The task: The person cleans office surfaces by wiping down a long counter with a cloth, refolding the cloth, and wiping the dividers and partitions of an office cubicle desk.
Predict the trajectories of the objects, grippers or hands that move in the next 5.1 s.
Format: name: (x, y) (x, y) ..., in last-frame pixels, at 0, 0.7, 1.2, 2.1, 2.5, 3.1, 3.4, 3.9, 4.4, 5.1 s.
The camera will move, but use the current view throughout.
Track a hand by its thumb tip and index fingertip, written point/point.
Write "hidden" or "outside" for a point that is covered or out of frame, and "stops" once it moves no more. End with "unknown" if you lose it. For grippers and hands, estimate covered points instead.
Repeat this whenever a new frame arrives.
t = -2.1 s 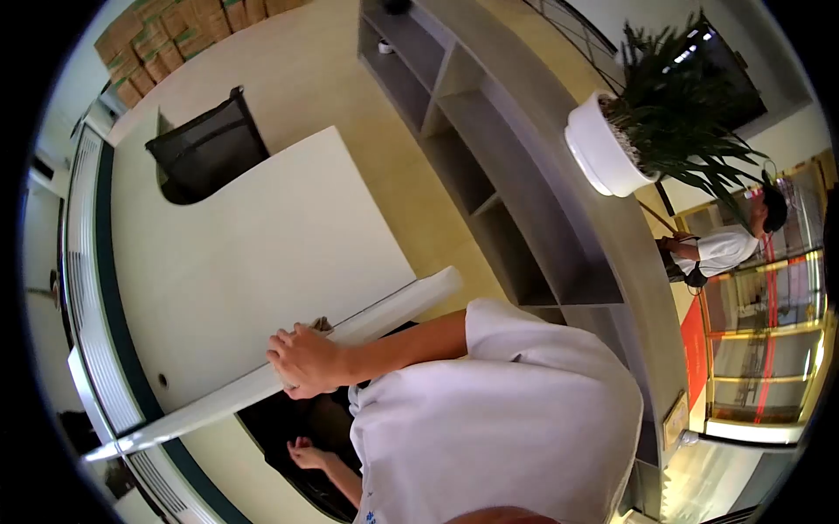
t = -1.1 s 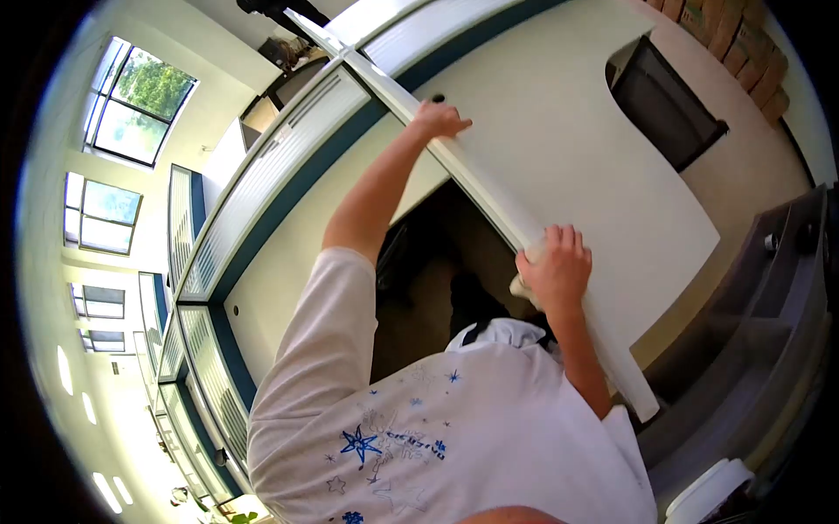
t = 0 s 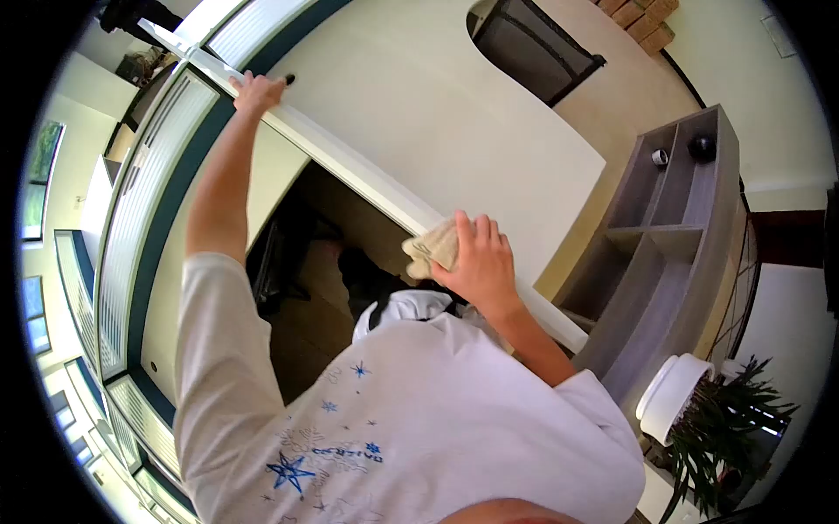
beige cleaning cloth: (431, 249) (434, 247) (379, 203) (387, 226) (435, 261) (411, 250) (399, 238) (430, 257) (388, 228) (362, 209)
right hand: (433, 257)/(456, 214) (432, 257)/(459, 215) (380, 222)/(402, 173) (392, 230)/(420, 187) (424, 252)/(452, 206) (419, 253)/(440, 196) (383, 218)/(406, 175) (429, 256)/(455, 205) (397, 230)/(423, 185) (368, 210)/(390, 159)

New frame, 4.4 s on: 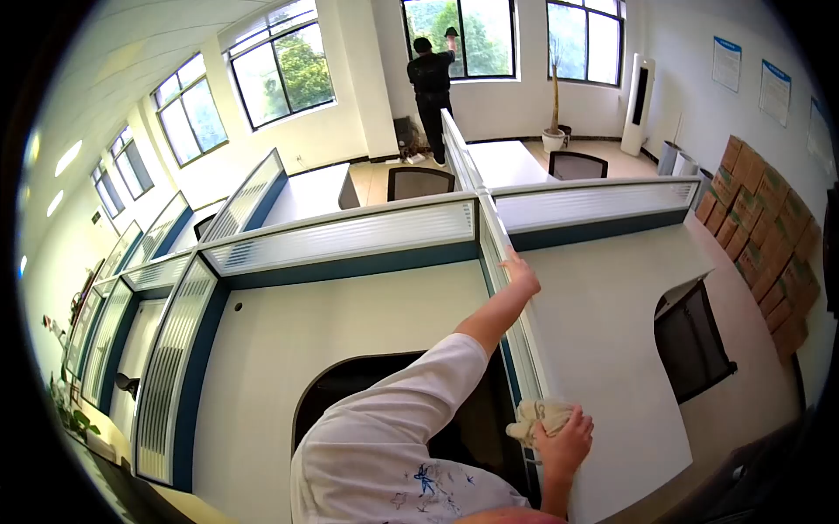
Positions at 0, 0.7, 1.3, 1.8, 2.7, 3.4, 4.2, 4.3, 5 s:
beige cleaning cloth: (537, 421) (533, 399) (529, 415) (542, 448) (531, 425) (534, 463) (530, 432) (528, 421) (531, 429)
left hand: (531, 284)/(522, 269) (536, 284)/(526, 276) (541, 290)/(524, 274) (547, 289)/(527, 278) (542, 290)/(526, 278) stops
right hand: (541, 426)/(578, 409) (535, 402)/(571, 382) (531, 403)/(564, 384) (540, 439)/(573, 420) (536, 412)/(571, 388) (543, 434)/(580, 412) (534, 409)/(574, 387) (532, 399)/(572, 377) (536, 412)/(565, 400)

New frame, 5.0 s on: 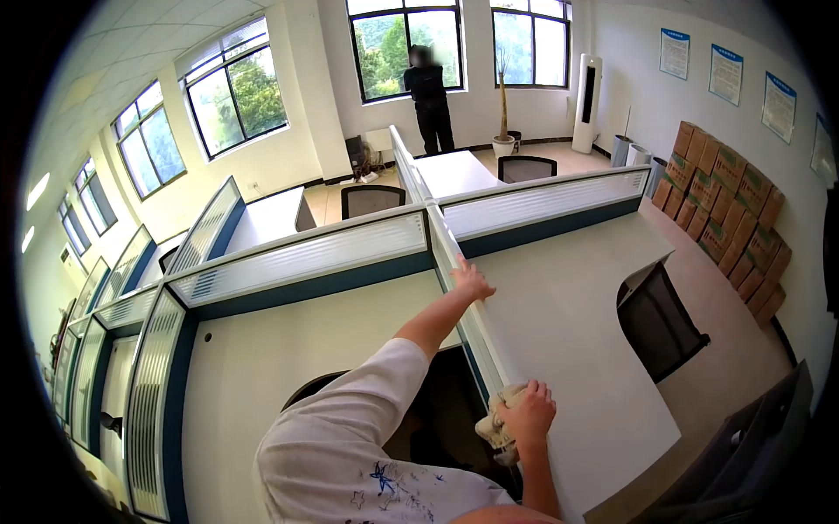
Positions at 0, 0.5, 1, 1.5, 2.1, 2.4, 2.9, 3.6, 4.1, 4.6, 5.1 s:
beige cleaning cloth: (499, 422) (511, 433) (504, 425) (502, 421) (520, 408) (523, 428) (500, 382) (490, 383) (505, 425) (492, 423) (489, 420)
right hand: (502, 404)/(529, 390) (512, 424)/(541, 411) (508, 421)/(537, 401) (505, 410)/(531, 391) (510, 413)/(535, 400) (520, 436)/(550, 422) (499, 390)/(529, 366) (493, 377)/(515, 365) (508, 416)/(534, 397) (500, 416)/(528, 389) (497, 391)/(510, 361)

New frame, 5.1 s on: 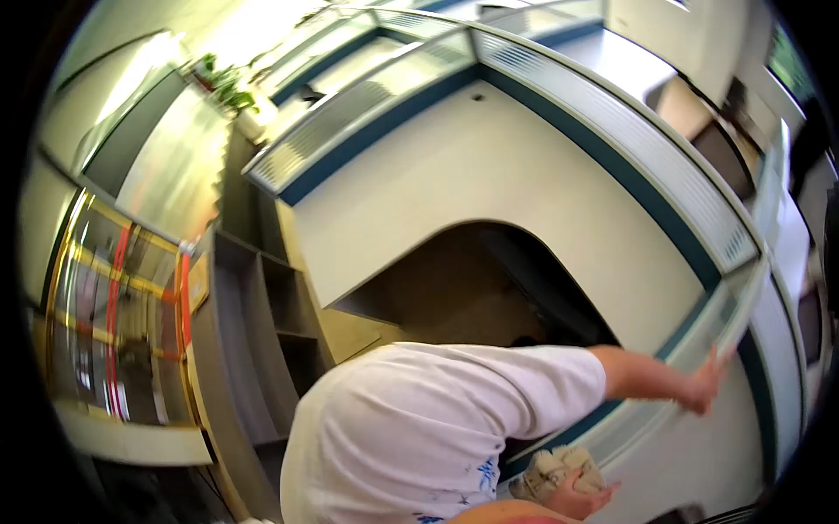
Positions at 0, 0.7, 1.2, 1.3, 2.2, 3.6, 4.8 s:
beige cleaning cloth: (553, 474) (641, 398) (652, 416) (653, 419) (590, 474) (577, 480) (549, 511)
left hand: (702, 407)/(707, 388) (710, 390)/(708, 391) (711, 403)/(706, 400) (708, 409)/(703, 406) (619, 471)/(615, 455) (607, 464)/(585, 458) (544, 523)/(568, 496)
right hand: (587, 472)/(620, 478) (667, 392)/(692, 389) (675, 397)/(696, 407) (673, 401)/(695, 412) (589, 472)/(640, 473) (619, 478)/(615, 479) (574, 514)/(565, 509)

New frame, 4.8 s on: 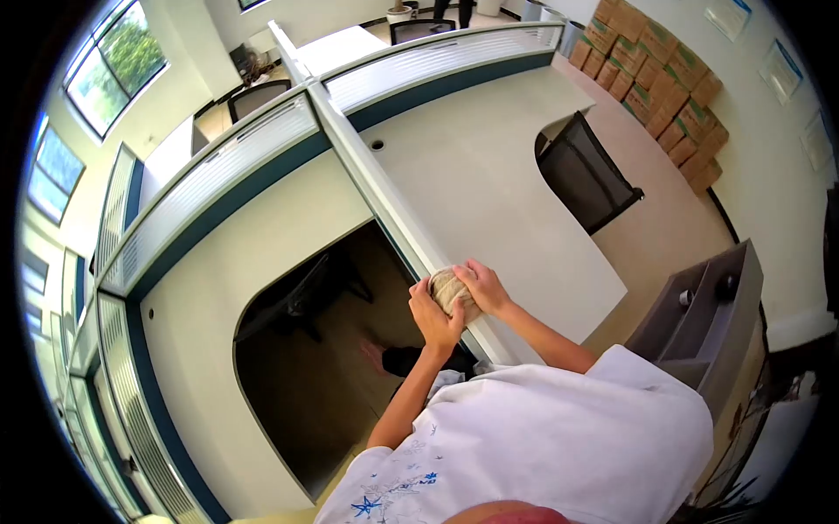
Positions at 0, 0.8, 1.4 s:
beige cleaning cloth: (452, 293) (420, 249) (438, 270)
left hand: (462, 297)/(428, 278) (414, 237)/(398, 231) (431, 263)/(414, 256)
right hand: (456, 267)/(463, 277) (417, 217)/(422, 228) (440, 238)/(444, 248)

